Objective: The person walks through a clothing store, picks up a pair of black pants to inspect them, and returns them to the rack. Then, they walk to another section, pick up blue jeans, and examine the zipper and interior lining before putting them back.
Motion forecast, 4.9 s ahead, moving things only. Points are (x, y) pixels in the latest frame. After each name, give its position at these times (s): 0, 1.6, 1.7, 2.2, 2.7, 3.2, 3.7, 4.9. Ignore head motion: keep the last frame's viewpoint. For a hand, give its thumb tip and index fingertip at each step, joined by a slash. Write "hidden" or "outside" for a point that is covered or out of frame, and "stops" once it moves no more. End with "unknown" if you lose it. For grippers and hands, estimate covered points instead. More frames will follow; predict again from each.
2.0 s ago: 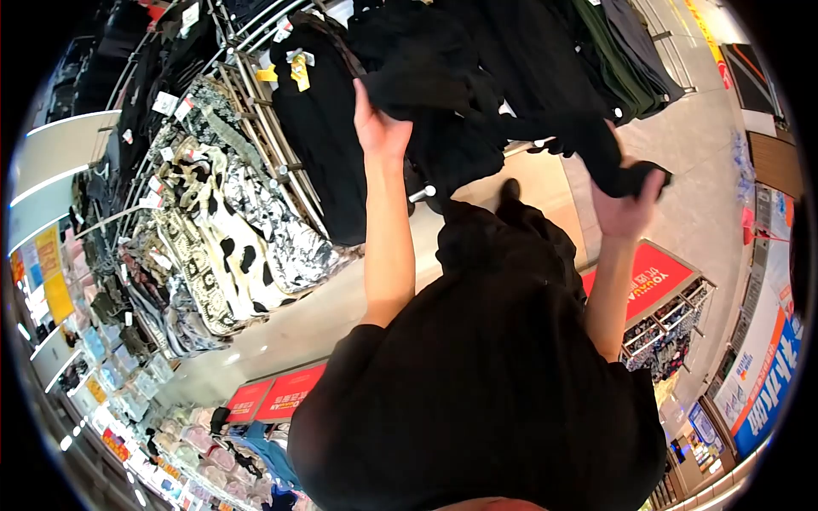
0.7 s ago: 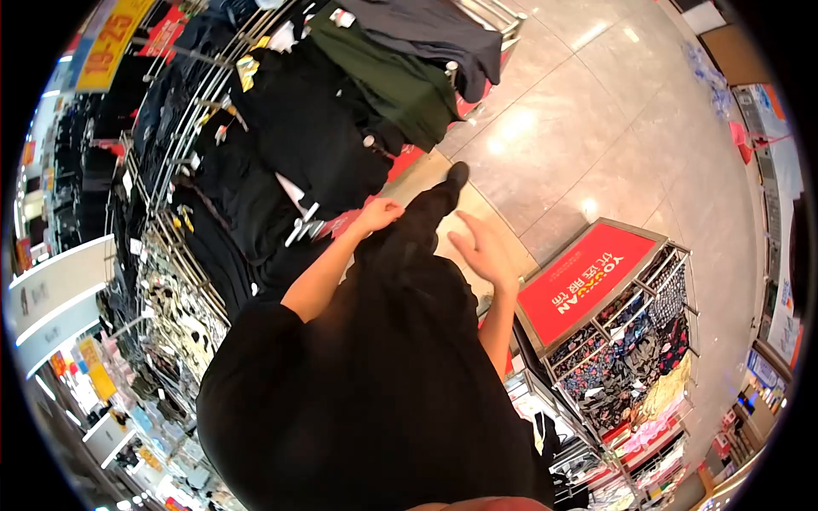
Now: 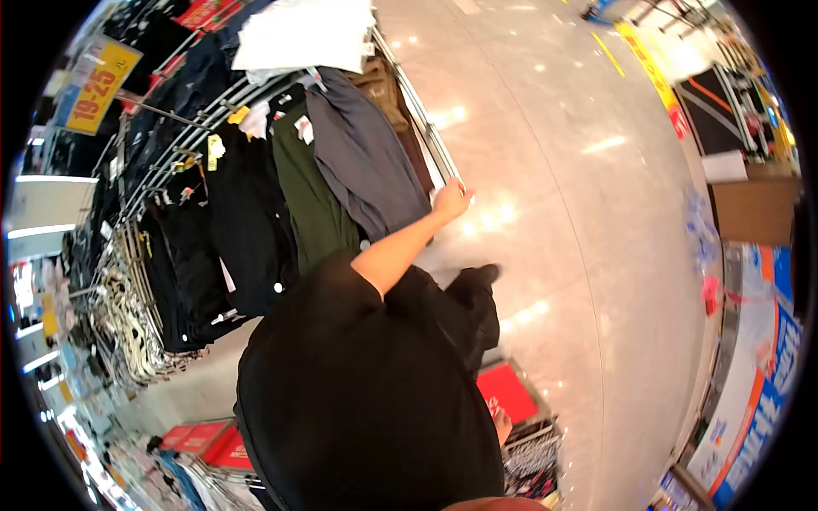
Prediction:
wire shopping cart with green trim: hidden outside outside outside outside outside outside (205, 13)
blue jeans with light blue pocket lining: hidden (253, 33) (253, 33) (253, 33) (253, 33) (253, 33) (253, 33) (233, 32)
left hand: (472, 189)/(460, 188) outside outside outside outside outside outside (218, 4)/(220, 11)
right hand: (503, 408)/(498, 411) outside outside outside outside outside outside (210, 22)/(216, 22)

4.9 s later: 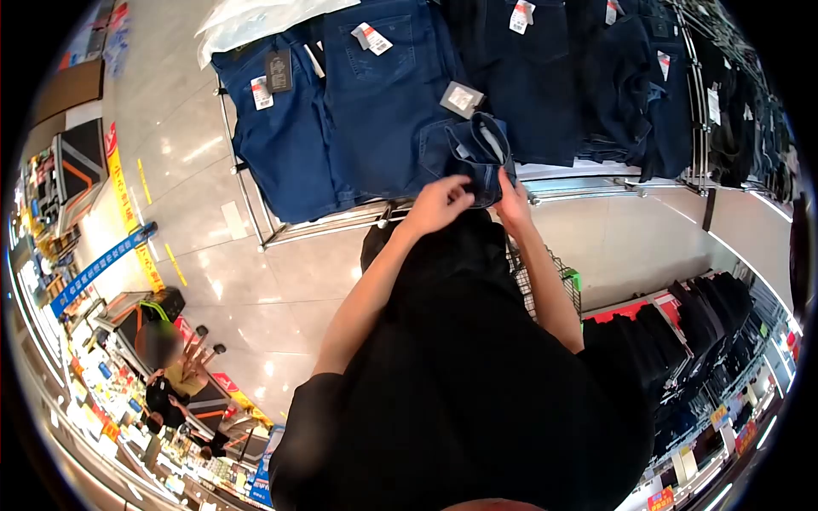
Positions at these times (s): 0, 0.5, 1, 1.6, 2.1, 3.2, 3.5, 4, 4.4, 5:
blue jeans with light blue pocket lining: (468, 156) (461, 185) (458, 198) (486, 205) (457, 234) (411, 223) (420, 216) (416, 207) (453, 189) (414, 167)
left hand: (468, 199)/(468, 178) (434, 169)/(433, 152) (411, 206)/(415, 170) (391, 239)/(381, 209) (374, 205)/(385, 198) (318, 219)/(331, 221) (323, 208)/(340, 217) (310, 189)/(320, 200) (292, 193)/(313, 184) (387, 238)/(385, 226)
right hand: (501, 167)/(489, 172) (484, 207)/(479, 194) (495, 209)/(504, 192) (536, 233)/(540, 211) (526, 259)/(539, 259) (363, 248)/(373, 273) (400, 239)/(414, 207) (439, 231)/(428, 223) (547, 202)/(497, 169) (414, 188)/(411, 183)

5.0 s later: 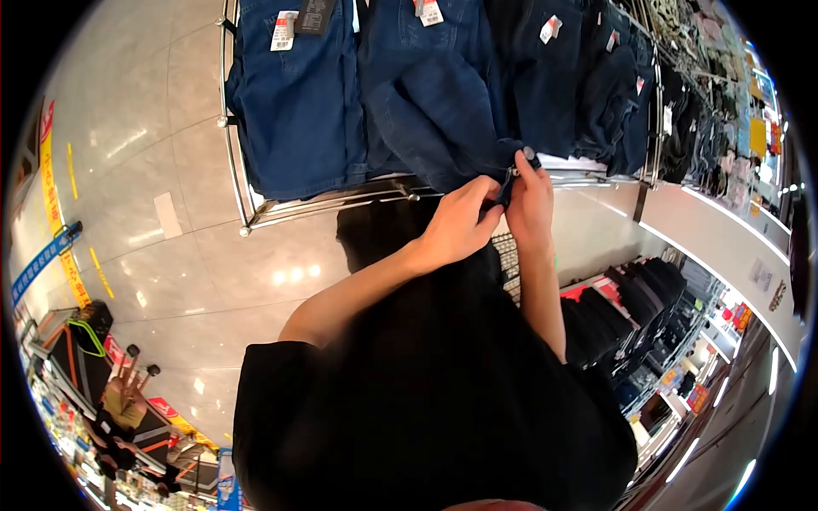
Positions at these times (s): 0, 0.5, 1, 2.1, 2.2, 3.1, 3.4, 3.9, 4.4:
blue jeans with light blue pocket lining: (463, 141) (480, 143) (481, 154) (470, 148) (476, 151) (454, 148) (436, 148) (448, 148) (451, 164)
left hand: (496, 201)/(495, 187) (470, 177)/(480, 158) (465, 193)/(472, 188) (482, 177)/(483, 182) (486, 178)/(486, 184) (422, 151)/(419, 151) (418, 159)/(413, 162) (447, 184)/(444, 189) (423, 158)/(417, 160)
right hand: (522, 154)/(519, 149) (529, 170)/(509, 153) (539, 183)/(518, 164) (517, 182)/(495, 170) (520, 185)/(500, 173) (544, 196)/(531, 181) (502, 208)/(505, 184) (481, 166)/(482, 156) (479, 193)/(494, 202)

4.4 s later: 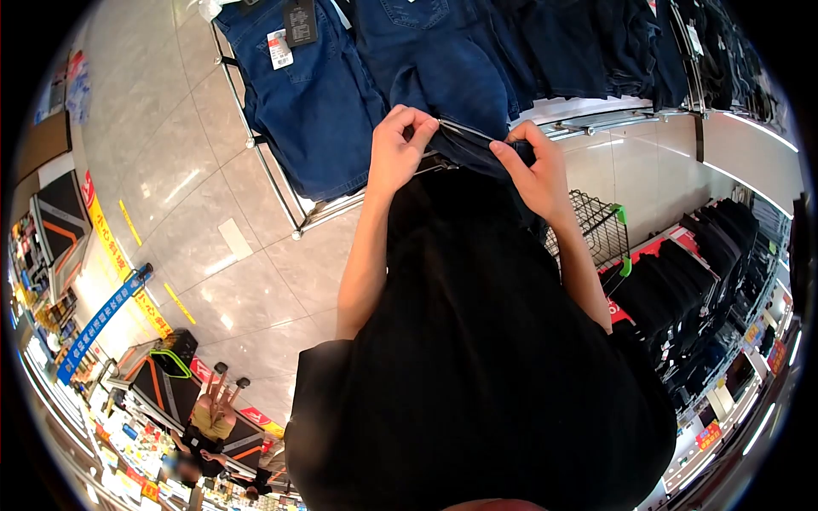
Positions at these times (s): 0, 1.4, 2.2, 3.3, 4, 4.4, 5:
blue jeans with light blue pocket lining: (463, 121) (441, 117) (467, 124) (463, 126) (470, 138) (472, 145) (462, 139)
left hand: (436, 124)/(431, 128) (411, 128)/(425, 113) (519, 171)/(519, 158) (486, 160)/(486, 144) (495, 188)/(493, 178) (467, 186)/(468, 172) (497, 188)/(499, 168)
right hand: (497, 143)/(517, 150) (513, 87)/(518, 85) (522, 140)/(517, 130) (508, 140)/(519, 141) (522, 172)/(528, 176) (543, 152)/(545, 159) (520, 181)/(528, 157)

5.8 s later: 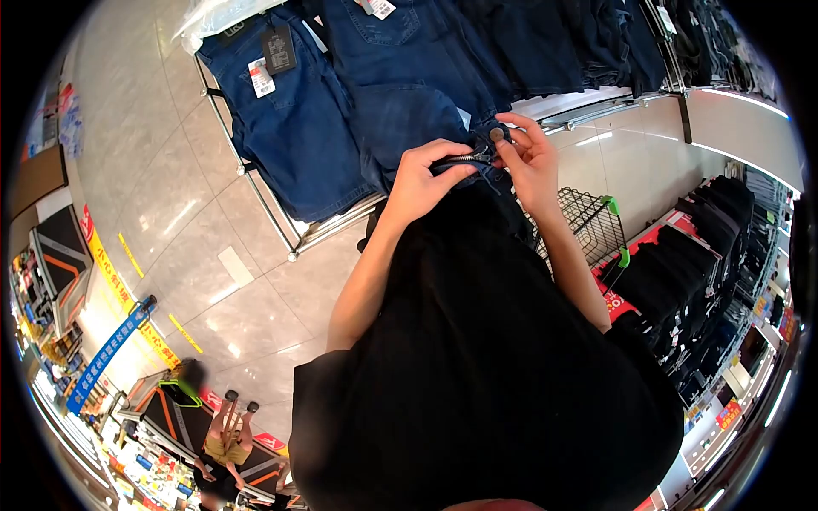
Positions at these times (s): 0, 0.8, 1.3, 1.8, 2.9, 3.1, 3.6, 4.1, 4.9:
blue jeans with light blue pocket lining: (435, 132) (422, 131) (426, 122) (422, 129) (425, 109) (448, 91) (509, 97) (489, 84) (502, 100)
left hand: (470, 169)/(467, 152) (501, 210)/(476, 151) (459, 141)/(451, 120) (435, 129)/(440, 113) (471, 118)/(452, 85) (422, 84)/(437, 74) (431, 97)/(424, 61) (340, 77)/(345, 53) (444, 82)/(427, 59)
right hand: (499, 143)/(499, 117) (484, 157)/(491, 143) (474, 131)/(471, 113) (465, 133)/(454, 85) (468, 82)/(477, 39) (458, 92)/(483, 23) (578, 27)/(548, 16) (640, 15)/outside (635, 58)/(571, 24)

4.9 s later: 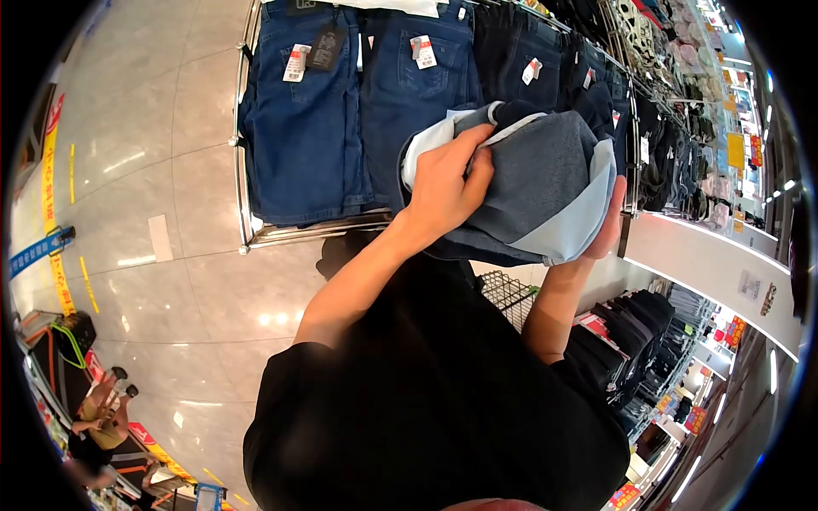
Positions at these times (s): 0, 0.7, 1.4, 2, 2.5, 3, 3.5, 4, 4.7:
blue jeans with light blue pocket lining: (518, 185) (510, 193) (431, 150) (435, 142) (435, 155) (458, 159) (460, 172) (478, 201) (516, 221)
left hand: (491, 156)/(488, 133) (490, 179)/(504, 152) (488, 153)/(501, 146) (420, 179)/(394, 159) (409, 127)/(427, 129) (379, 156)/(376, 136) (458, 204)/(488, 180) (502, 286)/(516, 267) (432, 207)/(457, 185)
right hand: (623, 187)/(595, 154) (585, 152)/(568, 134) (487, 156)/(478, 160) (434, 163)/(434, 166) (479, 161)/(445, 156) (558, 178)/(560, 152) (524, 203)/(531, 172) (520, 222)/(523, 225) (604, 247)/(600, 223)

